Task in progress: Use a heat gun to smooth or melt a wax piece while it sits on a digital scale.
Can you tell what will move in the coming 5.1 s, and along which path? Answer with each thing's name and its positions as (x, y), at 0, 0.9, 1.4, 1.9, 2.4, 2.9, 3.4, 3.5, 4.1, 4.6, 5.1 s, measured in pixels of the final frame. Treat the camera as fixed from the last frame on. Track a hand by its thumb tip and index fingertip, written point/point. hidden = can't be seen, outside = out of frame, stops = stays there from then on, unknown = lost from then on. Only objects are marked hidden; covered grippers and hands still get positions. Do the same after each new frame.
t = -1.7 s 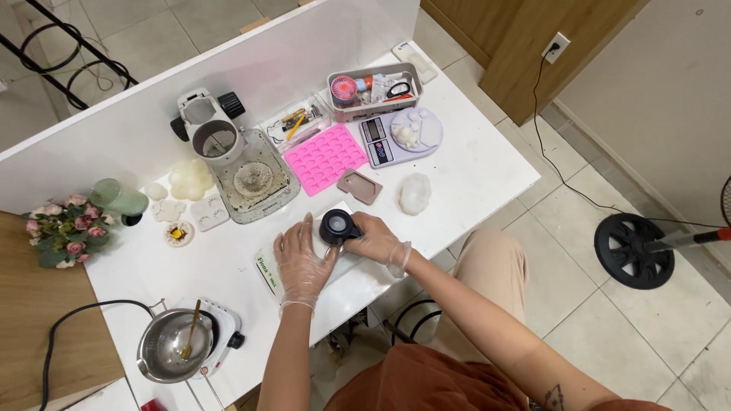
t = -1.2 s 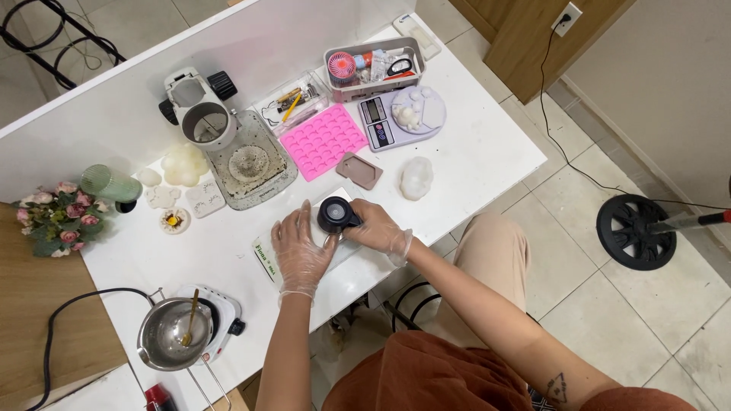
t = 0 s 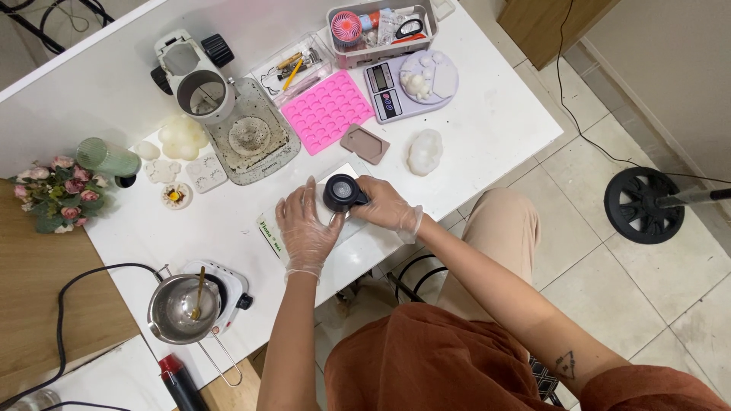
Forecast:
small translucent white wax piece: (410, 70) (410, 70) (410, 70) (410, 70) (410, 70) (410, 70) (410, 70) (410, 70) (410, 70) (415, 66) (443, 33)
left hand: (343, 214)/(312, 178) (344, 215)/(312, 179) (344, 215)/(312, 179) (344, 216)/(313, 179) (344, 218)/(314, 179) (345, 223)/(315, 178) (390, 79)/(384, 85) (397, 73)/(390, 79) (410, 75)/(395, 74) (411, 75)/(400, 74) (427, 36)/(426, 45)
right hand: (351, 214)/(352, 192) (351, 213)/(353, 193) (351, 213)/(353, 193) (352, 213)/(353, 193) (352, 212)/(353, 194) (357, 214)/(357, 198) (359, 212)/(362, 198) (358, 211)/(360, 199) (357, 211)/(353, 196) (358, 218)/(355, 203) (364, 207)/(354, 189)

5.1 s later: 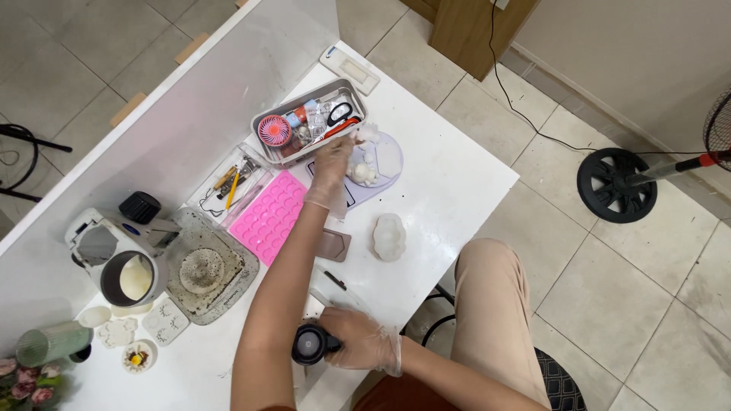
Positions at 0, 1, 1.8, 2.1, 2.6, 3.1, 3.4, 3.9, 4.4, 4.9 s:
black handheld mini blower fan: (313, 344) (307, 325) (310, 312) (313, 316) (297, 342) (295, 340) (294, 349) (307, 352) (335, 356) (336, 354)
small translucent white wax piece: (365, 134) outside outside outside (331, 352) (326, 322) (330, 293) (330, 176) (354, 159) (355, 160)
left hand: (351, 135)/(354, 141) outside outside outside (311, 381)/(330, 380) (308, 349)/(327, 356) (315, 311)/(323, 324) (318, 178)/(319, 187) (349, 159)/(344, 163) (348, 159)/(341, 165)
right hand: (327, 355)/(312, 334) (313, 351)/(305, 333) (322, 338)/(316, 315) (325, 341)/(320, 315) (316, 343)/(316, 297) (314, 345)/(301, 316) (305, 368)/(297, 340) (318, 366)/(320, 345) (317, 372)/(306, 337) (320, 374)/(310, 339)

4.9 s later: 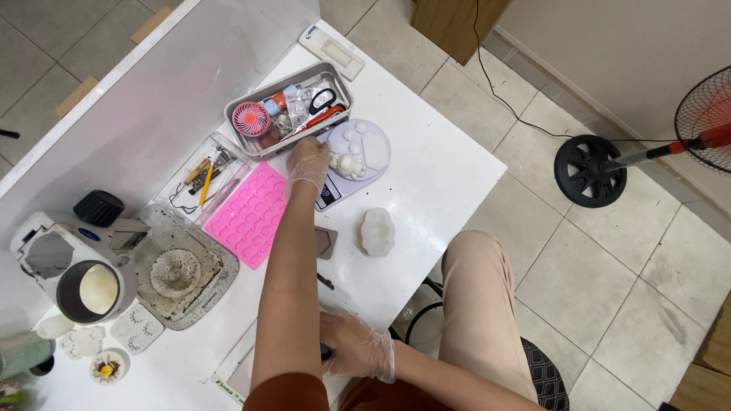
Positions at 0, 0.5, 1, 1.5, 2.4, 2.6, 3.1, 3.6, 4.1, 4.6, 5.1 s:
black handheld mini blower fan: (324, 352) (306, 356) (313, 344) (306, 331) (303, 313) (302, 313) (305, 311) (306, 310) (306, 310) (305, 315) (305, 319)
left hand: (328, 143)/(321, 149) (321, 135)/(316, 143) (294, 324)/(305, 300) (276, 391)/(226, 388) (298, 365)/(247, 348) (300, 376)/(251, 344) (294, 384)/(240, 357) (302, 381)/(233, 361) (323, 367)/(274, 353) (327, 363)/(277, 349) (327, 362)/(283, 345)
right hand: (307, 374)/(295, 338) (323, 367)/(311, 344) (326, 362)/(309, 334) (316, 354)/(308, 334) (310, 336)/(304, 322) (310, 335)/(303, 321) (312, 334)/(304, 319) (314, 333)/(303, 318) (313, 334)/(305, 318) (312, 340)/(304, 321) (313, 341)/(303, 321)

